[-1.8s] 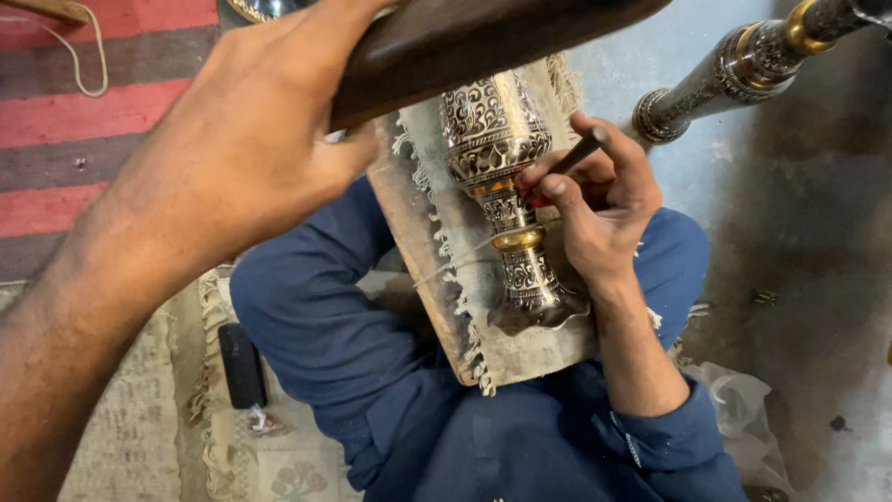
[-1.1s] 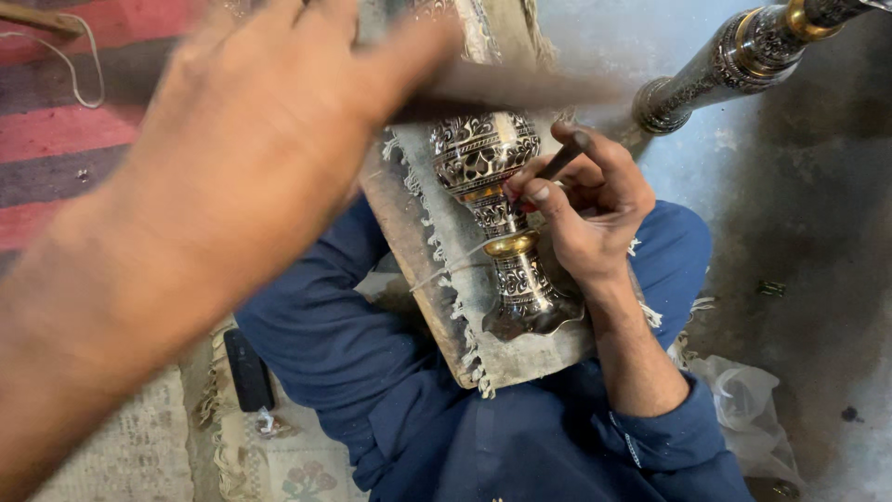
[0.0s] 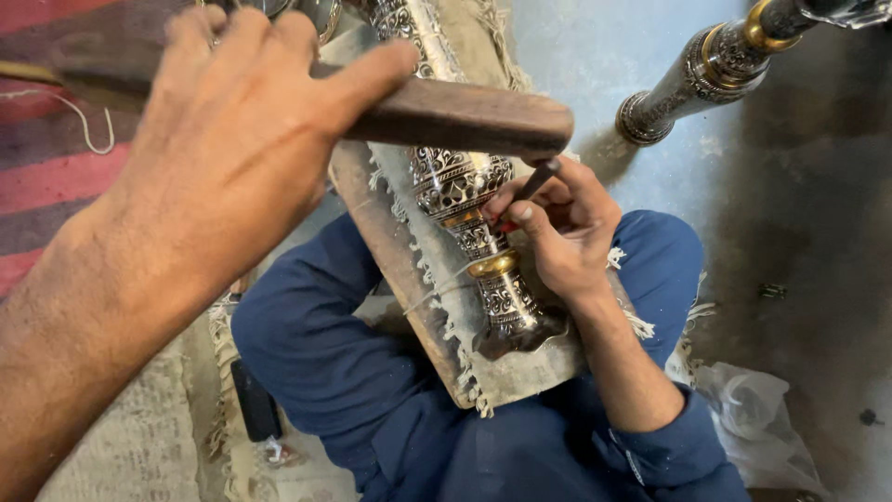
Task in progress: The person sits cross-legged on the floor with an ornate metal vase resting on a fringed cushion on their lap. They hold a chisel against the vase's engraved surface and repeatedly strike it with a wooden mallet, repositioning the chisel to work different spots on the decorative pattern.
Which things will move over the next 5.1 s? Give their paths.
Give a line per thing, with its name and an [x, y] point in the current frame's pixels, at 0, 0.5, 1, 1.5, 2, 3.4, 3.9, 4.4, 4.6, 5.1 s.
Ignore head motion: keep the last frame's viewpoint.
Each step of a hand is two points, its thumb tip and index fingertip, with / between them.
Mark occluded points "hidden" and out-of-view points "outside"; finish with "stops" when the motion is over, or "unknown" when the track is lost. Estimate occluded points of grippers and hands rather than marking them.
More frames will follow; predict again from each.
dark wooden mallet stick: [328, 100] [336, 78] [323, 142] [342, 304] [342, 304] [278, 242] [263, 249] [248, 240] [242, 227] [268, 187]
small steel chisel: [531, 187] [536, 185] [606, 145] [630, 178] [642, 197] [483, 207] [479, 209] [479, 210] [483, 206] [494, 201]
left hand: [304, 97]/[399, 45] [338, 79]/[433, 29] [286, 207]/[311, 104] [465, 335]/[451, 304] [553, 345]/[567, 336] [292, 271]/[269, 190] [274, 265]/[248, 188] [251, 217]/[270, 164] [248, 211]/[269, 158] [288, 218]/[262, 139]
right hand: [517, 205]/[537, 155] [519, 204]/[546, 160] [603, 151]/[623, 115] [621, 185]/[646, 148] [627, 201]/[654, 165] [478, 218]/[482, 180] [474, 219]/[472, 180] [476, 220]/[471, 179] [481, 219]/[476, 176] [491, 217]/[499, 179]

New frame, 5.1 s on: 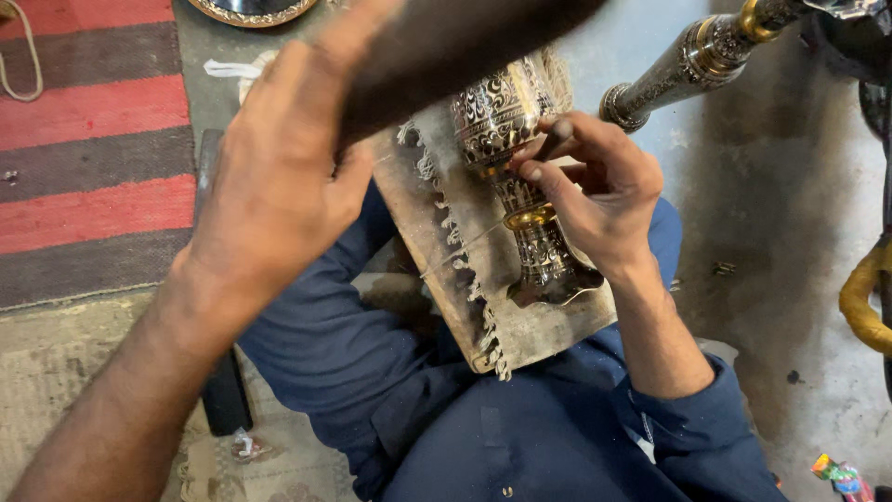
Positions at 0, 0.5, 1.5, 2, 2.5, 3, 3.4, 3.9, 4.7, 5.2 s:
dark wooden mallet stick: [397, 70] [407, 97] [416, 40] [484, 2] [415, 21] outside [375, 119] [383, 279] [369, 288] [367, 280]
small steel chisel: [546, 146] [575, 140] [557, 153] [561, 146] [567, 143] [560, 151] [656, 101] [648, 126] [573, 144] [531, 155]
left hand: [359, 138]/[388, 18] [353, 154]/[391, 26] [376, 74]/outside [388, 79]/outside [361, 34]/outside outside [311, 180]/[353, 73] [561, 297]/[558, 269] [382, 274]/[392, 284] [342, 273]/[334, 269]
right hand: [538, 165]/[558, 122] [560, 152]/[583, 108] [542, 161]/[567, 124] [548, 161]/[566, 116] [553, 163]/[579, 110] [547, 161]/[560, 142] [653, 98]/[667, 69] [639, 130]/[655, 107] [559, 163]/[571, 119] [532, 170]/[525, 123]

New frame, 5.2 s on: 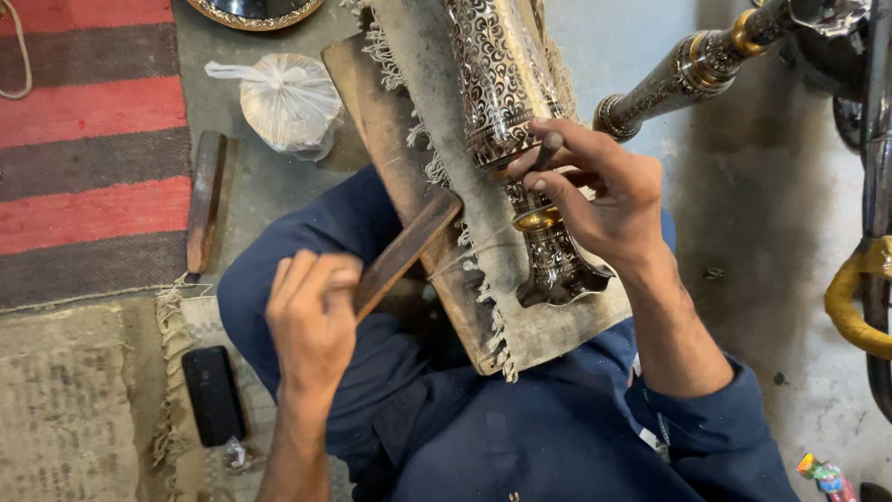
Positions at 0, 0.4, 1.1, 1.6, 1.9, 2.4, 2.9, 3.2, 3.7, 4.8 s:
dark wooden mallet stick: [379, 279] [358, 253] [372, 182] [375, 150] [352, 155] [353, 141] [401, 86] [358, 189] [438, 381] [461, 413]
small steel chisel: [544, 156] [542, 151] [534, 164] [540, 152] [538, 154] [551, 145] [551, 151] [642, 109] hidden [677, 184]
left hand: [352, 273]/[344, 268] [390, 271]/[362, 214] [342, 193]/[386, 106] [354, 172]/[358, 77] [337, 145]/[376, 70] [332, 150]/[391, 58] [348, 111]/[430, 37] [341, 227]/[351, 141] [465, 392]/[436, 334] [558, 313]/[597, 259]
right hand: [544, 170]/[539, 124] [534, 170]/[539, 128] [532, 170]/[543, 124] [532, 169]/[537, 125] [536, 168]/[541, 121] [544, 164]/[550, 120] [544, 169]/[556, 129] [636, 119]/[661, 87] [513, 197]/[533, 175] [674, 185]/[682, 156]

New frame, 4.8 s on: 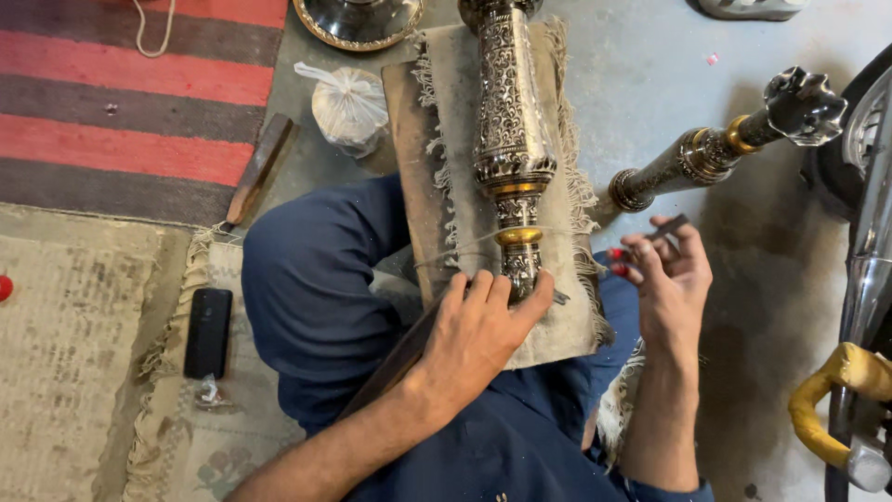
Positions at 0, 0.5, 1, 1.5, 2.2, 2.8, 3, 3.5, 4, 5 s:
dark wooden mallet stick: [397, 363] [373, 376] [348, 250] [361, 83] [363, 78] [359, 52] [353, 42] [346, 34] [439, 31] [404, 27]
small steel chisel: [647, 241] [575, 149] [548, 139] [542, 143] [534, 144] [533, 142] [538, 137] [550, 128] [549, 138] [543, 139]
left hand: [506, 312]/[547, 272] [388, 385]/[380, 348] [366, 277]/[346, 223] [346, 99]/[407, 19] [360, 75]/[417, 20] [347, 56]/outside [354, 50]/outside [354, 33]/outside [399, 83]/outside [372, 37]/outside
right hand: [643, 241]/[656, 218] [559, 159]/[577, 138] [533, 148]/[562, 129] [527, 150]/[557, 130] [520, 153]/[547, 125] [523, 151]/[545, 127] [527, 146]/[550, 124] [535, 142]/[563, 111] [530, 150]/[565, 124] [530, 151]/[553, 119]

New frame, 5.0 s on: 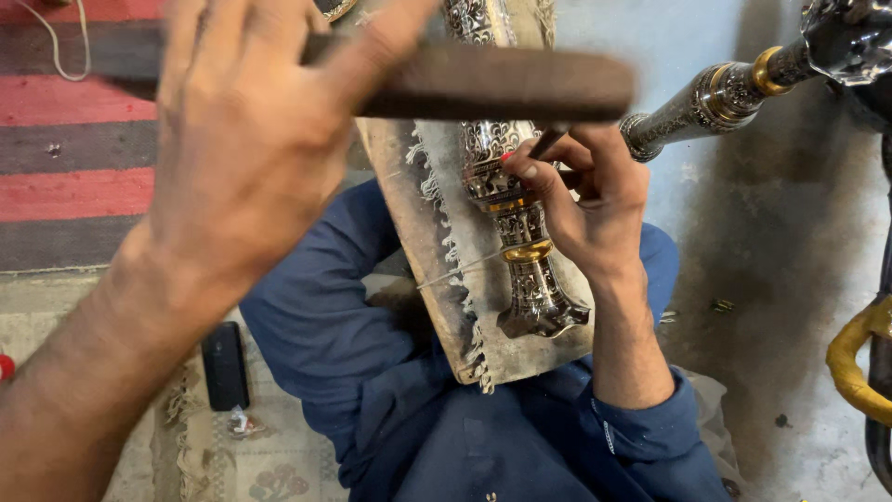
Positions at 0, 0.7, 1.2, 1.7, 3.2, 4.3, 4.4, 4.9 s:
dark wooden mallet stick: [348, 72] [362, 70] [450, 49] [471, 58] [461, 58] [498, 16] [449, 34] outside
small steel chisel: [542, 145] [568, 124] [562, 138] [555, 142] [568, 131] [561, 135] stops
left hand: [310, 86]/[414, 1] [325, 98]/outside [402, 130]/outside [372, 117]/outside [381, 128]/outside [398, 75]/outside [390, 59]/outside [410, 64]/outside
right hand: [528, 159]/[552, 121] [553, 140]/[586, 91] [537, 156]/[579, 122] [530, 159]/[570, 118] [552, 150]/[583, 119] [538, 154]/[570, 118] [540, 157]/[569, 108] [546, 154]/[568, 111]

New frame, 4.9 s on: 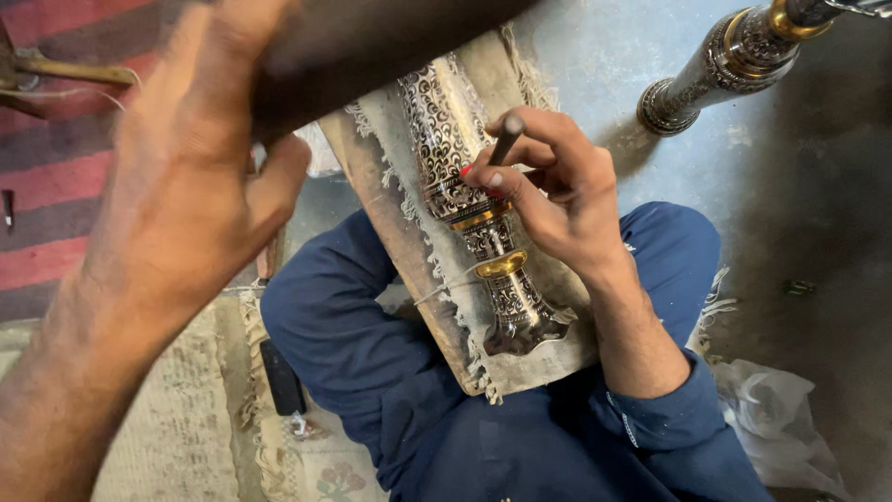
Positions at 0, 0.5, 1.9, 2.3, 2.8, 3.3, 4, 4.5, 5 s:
dark wooden mallet stick: [314, 63] [301, 28] [351, 329] [353, 318] [274, 276] [214, 242] [203, 254] [198, 220] [184, 212]
small steel chisel: [500, 149] [495, 132] [599, 161] [444, 165] [444, 167] [441, 170] [436, 177] [440, 170] [443, 154]
left hand: [290, 130]/[318, 5] [253, 110]/outside [557, 352]/[563, 344] [382, 320]/[353, 269] [315, 296]/[267, 227] [251, 232]/[203, 191] [242, 235]/[215, 188] [232, 227]/[195, 176] [238, 213]/[192, 157]
right hand: [493, 169]/[502, 124] [487, 160]/[499, 104] [584, 181]/[609, 130] [444, 188]/[435, 142] [439, 183]/[444, 145] [436, 185]/[441, 153] [428, 189]/[433, 155] [441, 188]/[438, 152] [449, 178]/[439, 137]

